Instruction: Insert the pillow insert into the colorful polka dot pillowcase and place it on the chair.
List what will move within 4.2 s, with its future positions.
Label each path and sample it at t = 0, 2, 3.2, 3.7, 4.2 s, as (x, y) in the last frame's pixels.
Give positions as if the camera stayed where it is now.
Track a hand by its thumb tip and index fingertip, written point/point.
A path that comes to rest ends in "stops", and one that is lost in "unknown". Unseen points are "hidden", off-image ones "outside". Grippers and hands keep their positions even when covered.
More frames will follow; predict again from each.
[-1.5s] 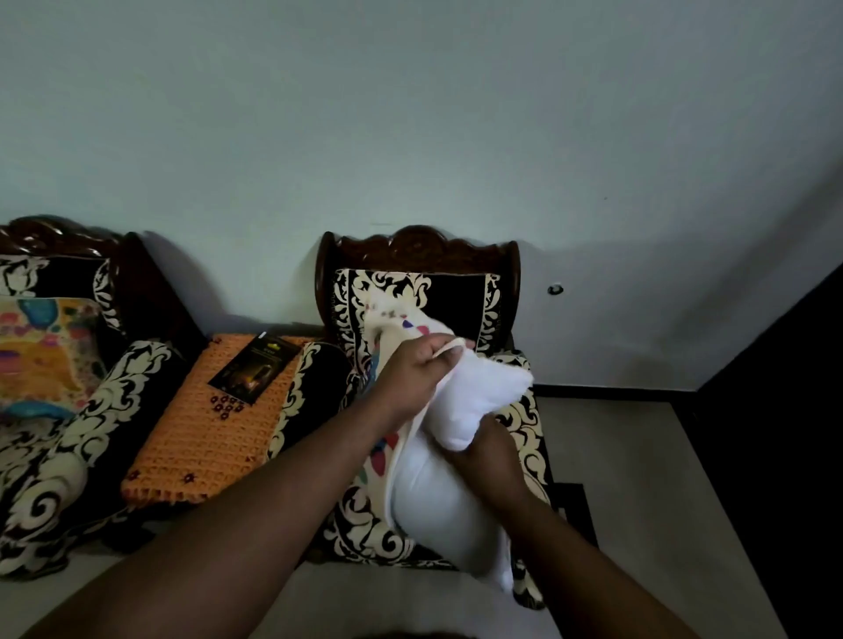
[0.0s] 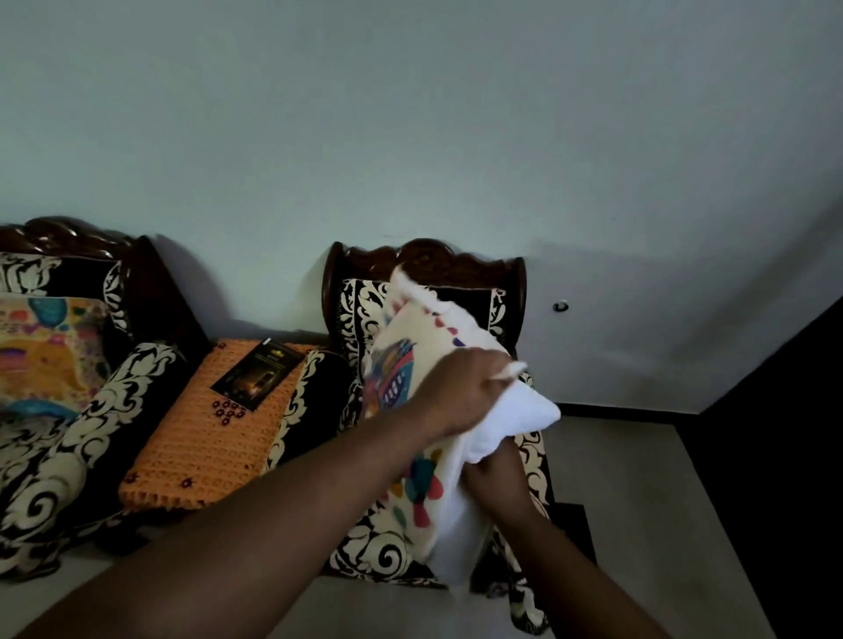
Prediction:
white pillow insert: (490, 441) (519, 392) (474, 540) (494, 497) (510, 462)
colorful polka dot pillowcase with pink bird: (415, 402) (419, 469) (459, 410) (504, 389) (524, 377)
left hand: (513, 373)/(508, 375) (450, 356)/(445, 368) (538, 416)/(549, 399) (470, 476)/(438, 435) (479, 449)/(476, 439)
right hand: (462, 446)/(450, 433) (500, 421)/(491, 405) (491, 435)/(487, 419) unknown

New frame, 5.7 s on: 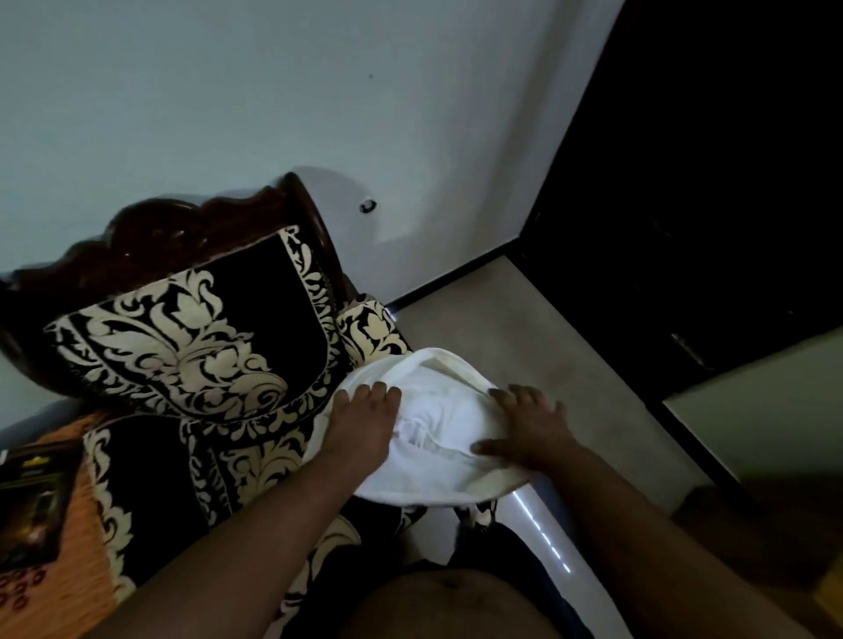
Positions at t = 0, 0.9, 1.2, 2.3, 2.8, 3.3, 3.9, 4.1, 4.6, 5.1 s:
white pillow insert: (435, 424) (478, 406) (468, 395) (445, 348) hidden hidden hidden hidden hidden hidden
colorful polka dot pillowcase with pink bird: (415, 455) (443, 422) (432, 431) (432, 400) (427, 388) (412, 367) (282, 387) (223, 425) (225, 483) (246, 405)
left hand: (383, 441)/(388, 402) (441, 412)/(440, 400) (424, 422)/(431, 389) (397, 371)/(389, 384) (353, 370)/(364, 358) (295, 354)/(289, 353) (86, 434)/(80, 433) (3, 482)/outside (34, 519)/(52, 516) (121, 422)/(126, 423)
right hand: (473, 446)/(493, 389) (511, 364)/(508, 373) (483, 374)/(495, 363) (481, 375)/(494, 372) (479, 339)/(487, 315) (509, 277)/(505, 277) (397, 267)/(407, 268) (353, 287)/(356, 285) (346, 358)/(355, 358) (323, 312)/(329, 312)

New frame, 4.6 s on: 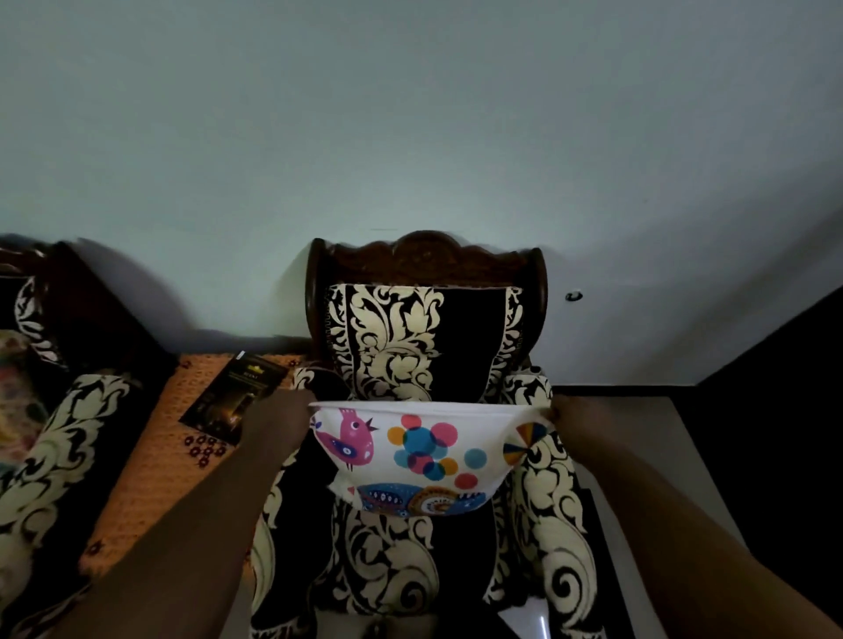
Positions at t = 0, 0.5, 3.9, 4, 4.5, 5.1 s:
colorful polka dot pillowcase with pink bird: (421, 461) (431, 410) (425, 458) stops
left hand: (309, 410)/(314, 414) (348, 374)/(347, 376) (369, 453)/(363, 465) (358, 457)/(354, 473) (367, 420)/(360, 430) (381, 391)/(368, 400)
right hand: (550, 415)/(555, 420) (519, 367)/(522, 369) (485, 458)/(493, 460) (489, 463)/(495, 466) (477, 427)/(480, 440) (464, 404)/(466, 413)

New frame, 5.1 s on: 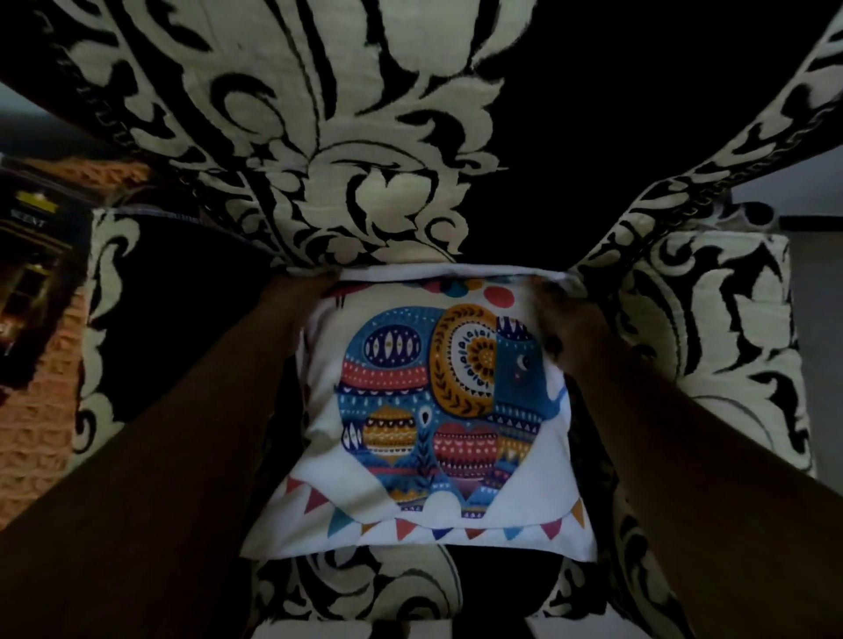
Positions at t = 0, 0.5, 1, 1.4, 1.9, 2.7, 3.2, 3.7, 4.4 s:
colorful polka dot pillowcase with pink bird: (432, 402) (426, 376) (441, 262) (437, 248) (432, 264) (437, 239) (433, 224) (437, 244) (371, 315)
left hand: (342, 256)/(325, 266) (190, 218)/(201, 256) outside/(98, 74) outside/(107, 26) outside/(42, 27) (302, 359)/(299, 360) (335, 369)/(320, 369) (337, 372)/(336, 376) unknown
right hand: (535, 283)/(534, 301) (720, 243)/(711, 257) outside outside/(827, 41) (819, 80)/outside (553, 355)/(554, 360) (518, 380)/(542, 355) (515, 386)/(535, 374) unknown

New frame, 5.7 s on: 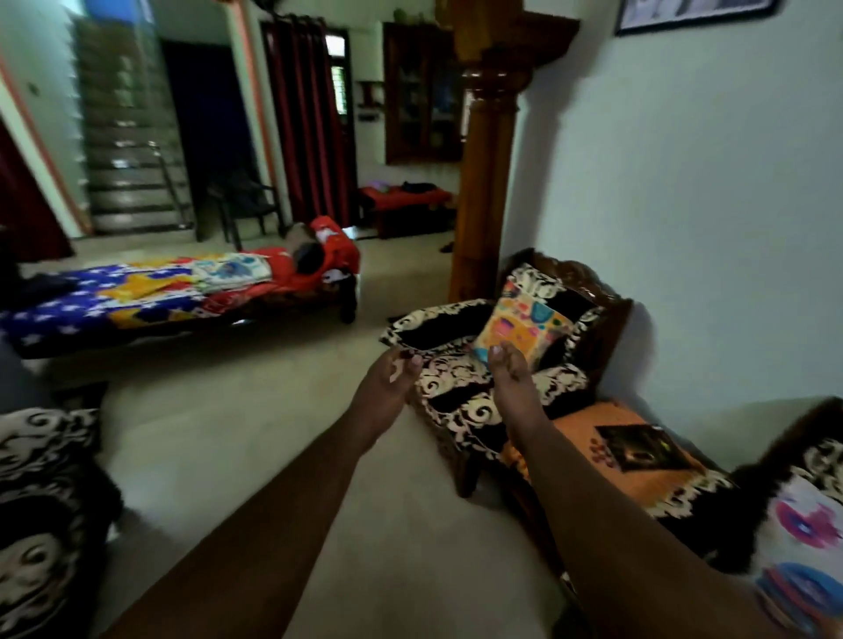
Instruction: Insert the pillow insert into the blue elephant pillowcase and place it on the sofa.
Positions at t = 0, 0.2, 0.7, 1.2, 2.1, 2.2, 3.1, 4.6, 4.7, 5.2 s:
left hand: (419, 355)/(403, 344) (317, 327)/(304, 322) (237, 271)/(222, 272) (219, 242)/(205, 247) (203, 231)/(193, 235) (204, 230)/(193, 233) (184, 223)/(178, 229) (222, 239)/(214, 246) stops
right hand: (495, 343)/(500, 341) (396, 312)/(407, 309) (303, 263)/(314, 262) (269, 241)/(279, 242) (243, 235)/(252, 238) (242, 232)/(251, 236) (213, 216)/(228, 227) (244, 251)/(253, 256) (247, 256)/(257, 258) (228, 248)/(229, 250)

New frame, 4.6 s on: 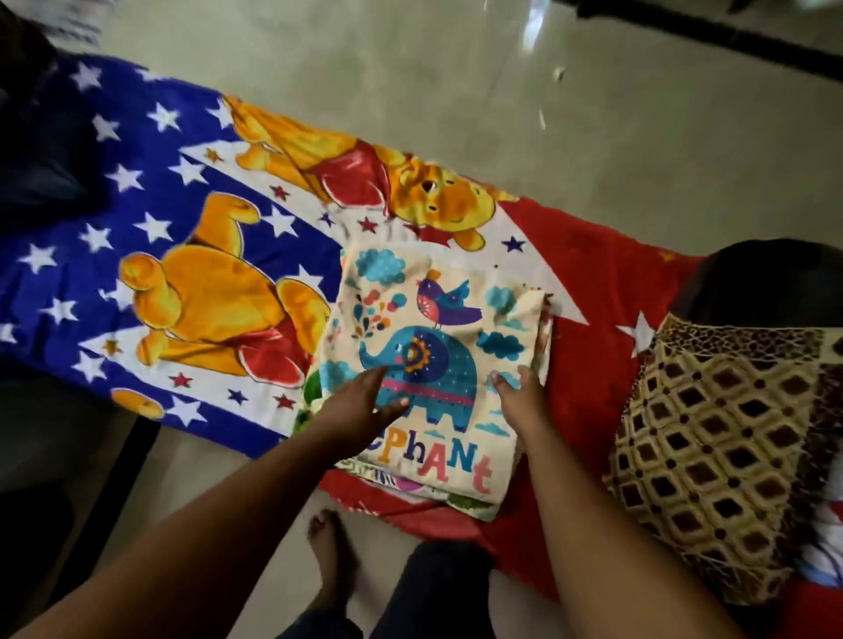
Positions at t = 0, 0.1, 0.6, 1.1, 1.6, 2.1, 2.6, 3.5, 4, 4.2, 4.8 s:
cream blue elephant pillowcase: (428, 369) (432, 368) (401, 362) (189, 552) outside outside outside outside outside outside outside
left hand: (408, 400)/(383, 363) (430, 390)/(398, 358) (416, 388)/(387, 361) outside unknown
right hand: (490, 373)/(516, 369) (497, 362)/(529, 355) (430, 381)/(433, 381) outside/(125, 585) outside unknown

